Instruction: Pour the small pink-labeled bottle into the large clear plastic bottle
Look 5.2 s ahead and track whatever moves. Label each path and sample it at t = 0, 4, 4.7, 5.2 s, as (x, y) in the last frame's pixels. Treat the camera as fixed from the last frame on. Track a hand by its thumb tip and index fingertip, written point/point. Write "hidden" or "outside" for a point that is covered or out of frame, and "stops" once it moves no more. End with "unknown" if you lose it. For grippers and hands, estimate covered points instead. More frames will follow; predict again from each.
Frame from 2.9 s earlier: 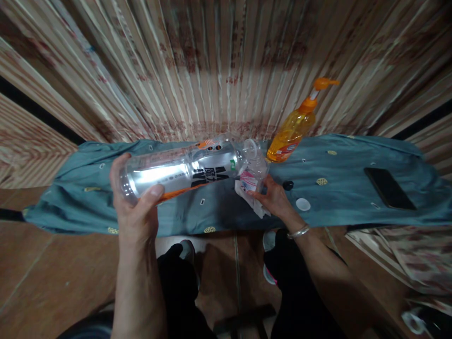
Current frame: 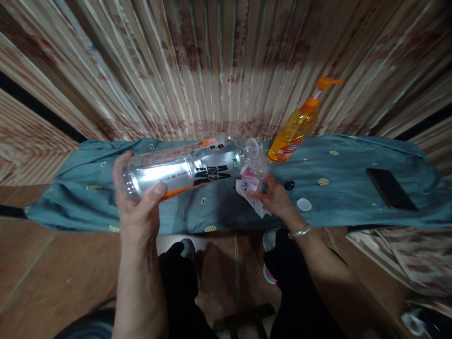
large clear plastic bottle with silver label: (187, 169) (192, 176) stops
small pink-labeled bottle: (254, 169) (255, 175) (261, 176) (260, 177)
left hand: (170, 191)/(129, 155) (165, 189)/(137, 165) (170, 191)/(141, 167) (168, 191)/(136, 164)

